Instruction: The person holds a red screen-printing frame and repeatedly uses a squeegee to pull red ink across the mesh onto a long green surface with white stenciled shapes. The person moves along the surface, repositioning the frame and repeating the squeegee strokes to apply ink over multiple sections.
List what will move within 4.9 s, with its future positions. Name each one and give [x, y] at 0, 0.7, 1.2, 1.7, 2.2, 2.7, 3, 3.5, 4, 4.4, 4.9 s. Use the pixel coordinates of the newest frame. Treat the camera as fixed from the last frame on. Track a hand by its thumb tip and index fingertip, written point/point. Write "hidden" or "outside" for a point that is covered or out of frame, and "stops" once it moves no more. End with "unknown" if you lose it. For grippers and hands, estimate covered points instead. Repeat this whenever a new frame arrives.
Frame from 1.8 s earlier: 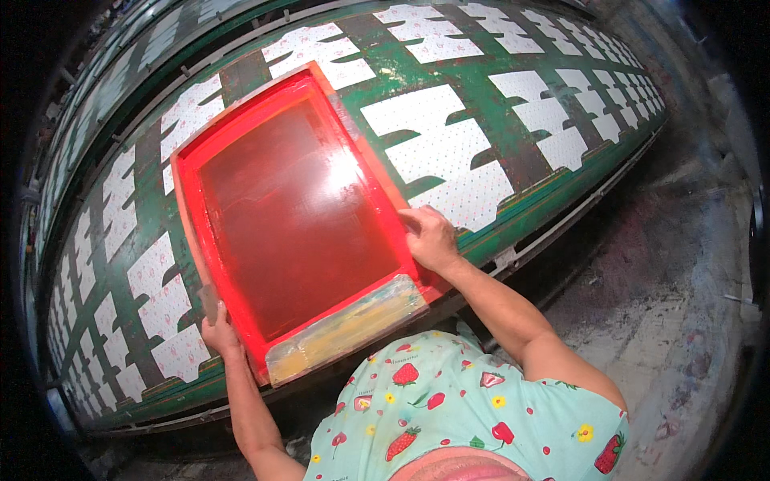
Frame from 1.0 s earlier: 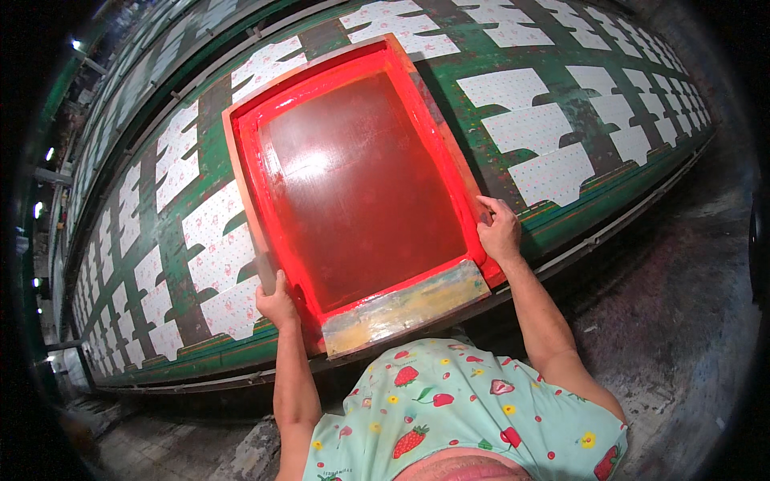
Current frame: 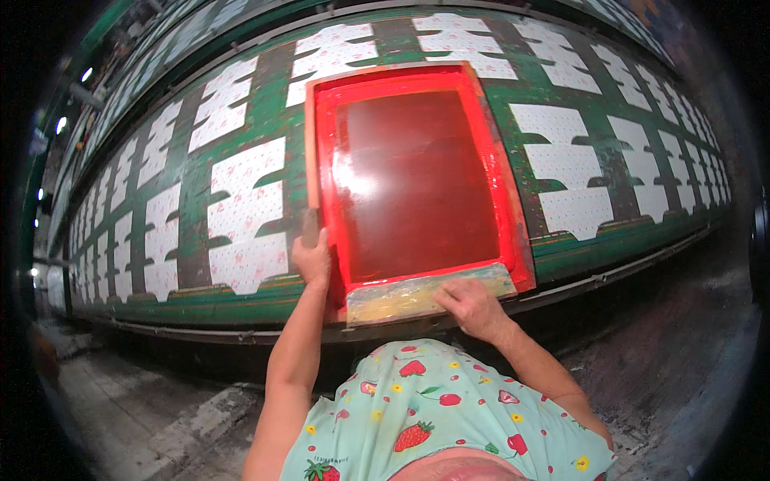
red screen-printing frame: [413, 186] [388, 189] [400, 182] [402, 176] [404, 179] [409, 184] [409, 180] [409, 184] [412, 183] [410, 185] [449, 173]
yellow-grey wooden squeegee: [430, 296] [430, 291] [412, 196] [397, 91] [400, 99] [426, 224] [429, 275] [424, 292] [423, 294] [423, 297] [461, 287]
left hand: [323, 228]/[313, 237] [312, 228]/[314, 219] [310, 237]/[309, 228] [310, 242]/[305, 238] [311, 241]/[305, 239] [308, 228]/[312, 226] [321, 220]/[314, 219] [326, 223]/[312, 231] [321, 229]/[305, 239] [326, 235]/[311, 241] [332, 224]/[322, 226]
right hand: [453, 311]/[439, 294] [441, 299]/[419, 285] [421, 201]/[401, 191] [401, 93]/[386, 90] [404, 102]/[395, 100] [429, 227]/[413, 222] [432, 284]/[423, 274] [453, 311]/[449, 298] [510, 243]/[519, 215] [514, 238]/[520, 210] [545, 219]/[544, 202]

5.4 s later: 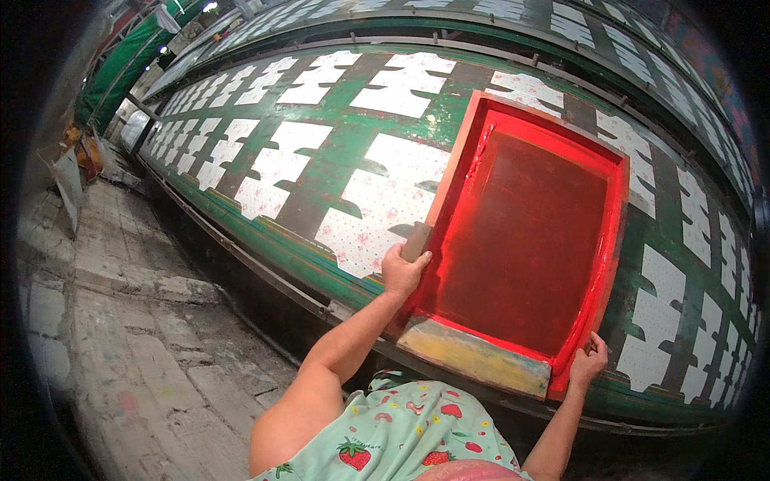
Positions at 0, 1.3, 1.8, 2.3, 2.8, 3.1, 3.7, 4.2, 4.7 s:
red screen-printing frame: [520, 243] [544, 263] [549, 263] [545, 268] [546, 263] [544, 265] [545, 260] [544, 267] [548, 272]
yellow-grey wooden squeegee: [474, 357] [503, 369] [518, 358] [515, 370] [541, 299] [563, 224] [577, 179] [557, 260] [520, 360]
left hand: [427, 253]/[412, 250] [461, 269]/[440, 265] [459, 261]/[452, 253] [456, 259]/[454, 253] [449, 264]/[446, 254] [439, 267]/[439, 260] [439, 268]/[434, 264] [441, 257]/[441, 261] [460, 254]/[444, 246]
right hand: [583, 350]/[592, 333] [550, 382]/[560, 363] [533, 376]/[528, 360] [524, 380]/[517, 362] [547, 305]/[540, 290] [566, 226]/[559, 218] [583, 180]/[573, 171] [564, 262]/[557, 255] [520, 368]/[518, 355]

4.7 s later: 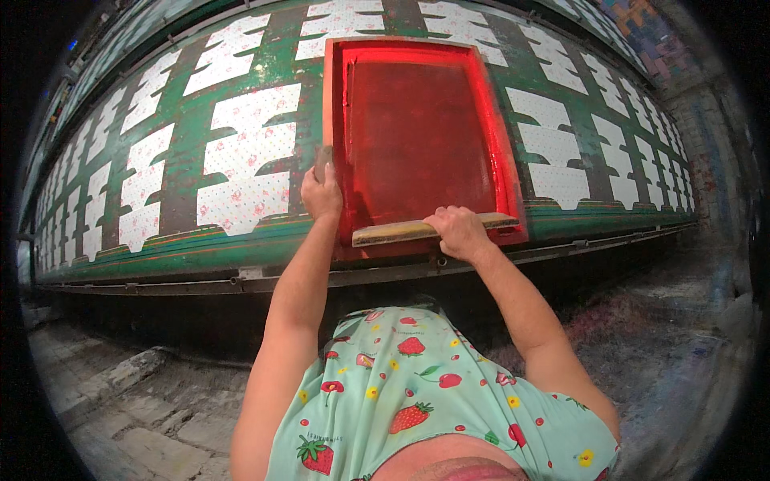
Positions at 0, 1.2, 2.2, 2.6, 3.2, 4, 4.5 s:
red screen-printing frame: [419, 142] [420, 140] [521, 139] [551, 145] [553, 151] [556, 148] [557, 145]
yellow-grey wooden squeegee: [436, 227] [423, 251] [521, 234] [549, 235] [548, 236] [572, 222] [562, 192]
left hand: [327, 164]/[312, 167] [319, 179]/[305, 186] [434, 160]/[423, 163] [483, 166]/[471, 167] [480, 168]/[465, 172] [499, 164]/[487, 161] [502, 165]/[488, 159]
right hand: [440, 234]/[430, 223] [504, 202]/[511, 177] [578, 191]/[580, 177] [595, 198]/[596, 187] [597, 199]/[601, 187] [582, 226]/[570, 219] [570, 197]/[560, 185]

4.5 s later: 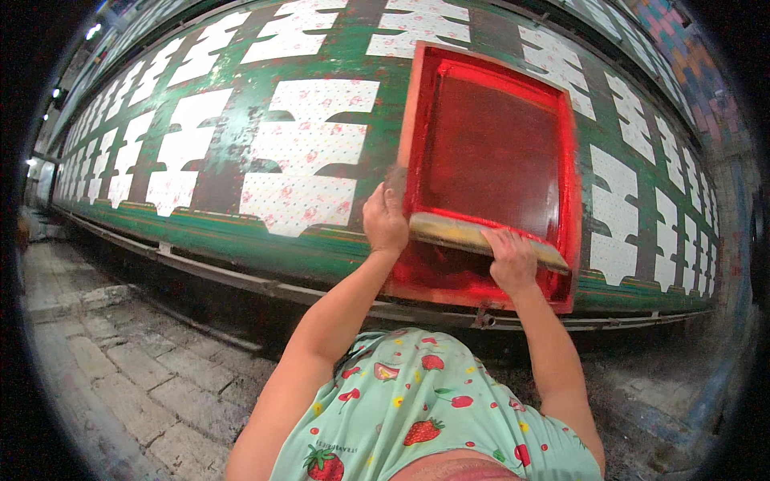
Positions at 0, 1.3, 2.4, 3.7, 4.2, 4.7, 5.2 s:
red screen-printing frame: [493, 174] [487, 182] [485, 180] [487, 178] [487, 178] [512, 186] [587, 207]
yellow-grey wooden squeegee: [488, 240] [505, 116] [482, 287] [470, 292] [472, 290] [480, 291] [567, 295]
left hand: [389, 190]/[386, 181] [375, 196]/[370, 191] [384, 178]/[374, 174] [388, 197]/[366, 198] [391, 198]/[372, 186] [375, 189]/[368, 183] [501, 205]/[492, 196]
right hand: [502, 251]/[488, 231] [514, 120]/[500, 111] [480, 321]/[486, 291] [556, 268]/[571, 244] [555, 268]/[572, 248] [574, 262]/[584, 243] [622, 266]/[629, 251]

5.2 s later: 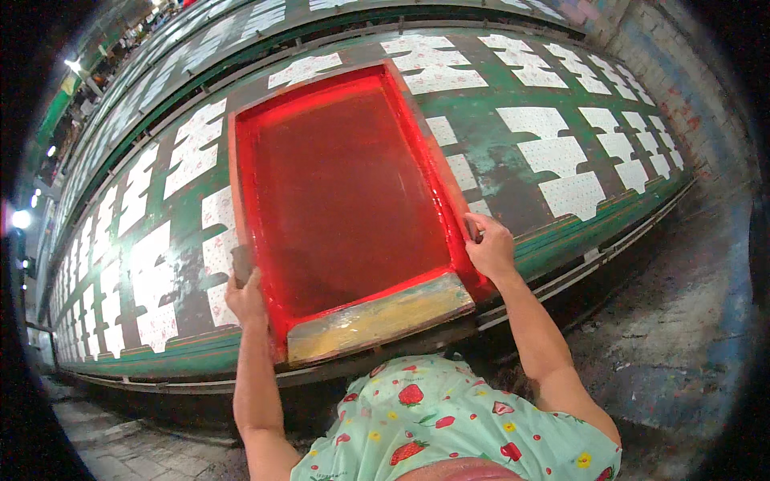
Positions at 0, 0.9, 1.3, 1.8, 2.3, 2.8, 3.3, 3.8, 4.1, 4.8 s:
red screen-printing frame: [349, 210] [417, 196] [415, 194] [403, 197] [393, 191] [405, 189] [404, 189] [412, 199] stops
yellow-grey wooden squeegee: [380, 320] [454, 303] [456, 298] [464, 281] [444, 263] [400, 138] [393, 97] [419, 165] [452, 254] [460, 301]
left hand: [256, 270]/[249, 265] [337, 256]/[319, 252] [344, 248]/[328, 251] [340, 241]/[323, 239] [341, 250]/[324, 245] [331, 264]/[316, 257] [330, 266]/[313, 260] [323, 259]/[313, 255] [321, 253]/[315, 248] [331, 255]/[315, 257]
right hand: [469, 237]/[467, 212] [529, 232]/[529, 211] [490, 308]/[473, 297] [478, 286]/[453, 280] [459, 270]/[434, 258] [403, 138]/[389, 135] [395, 97]/[381, 93] [425, 165]/[410, 164] [456, 256]/[442, 253] [507, 280]/[505, 262]

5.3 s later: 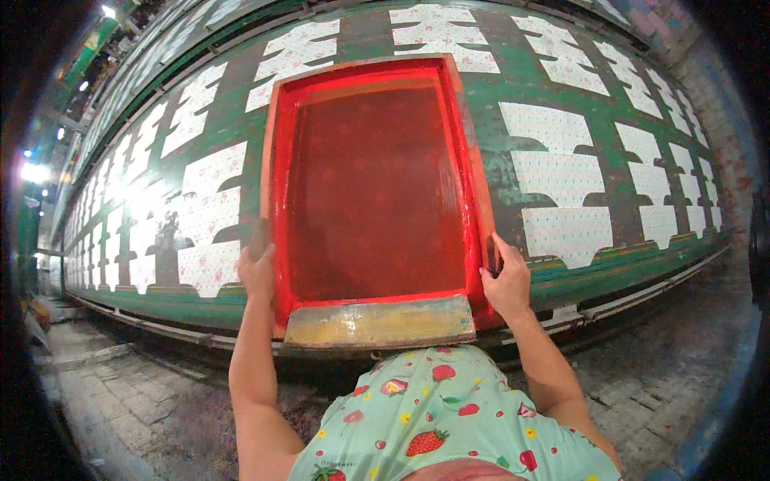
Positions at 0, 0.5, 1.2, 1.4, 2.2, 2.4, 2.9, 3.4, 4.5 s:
red screen-printing frame: [373, 196] [384, 196] [536, 185] [558, 184] [552, 184] [558, 184] [560, 194] [556, 186] [548, 187]
yellow-grey wooden squeegee: [380, 322] [382, 326] [545, 302] [566, 297] [581, 287] [580, 283] [580, 295] [562, 172] [547, 121]
left hand: [270, 245]/[260, 246] [267, 243]/[264, 242] [424, 223]/[411, 221] [459, 223]/[445, 220] [479, 221]/[455, 222] [480, 214]/[455, 212] [482, 216]/[460, 206] [477, 226]/[459, 215] [467, 228]/[450, 222]
right hand: [482, 271]/[495, 235] [494, 267]/[495, 239] [613, 247]/[616, 223] [626, 243]/[629, 221] [600, 298]/[593, 286] [591, 286]/[578, 275] [590, 295]/[579, 281] [569, 175]/[556, 163] [557, 121]/[542, 115]

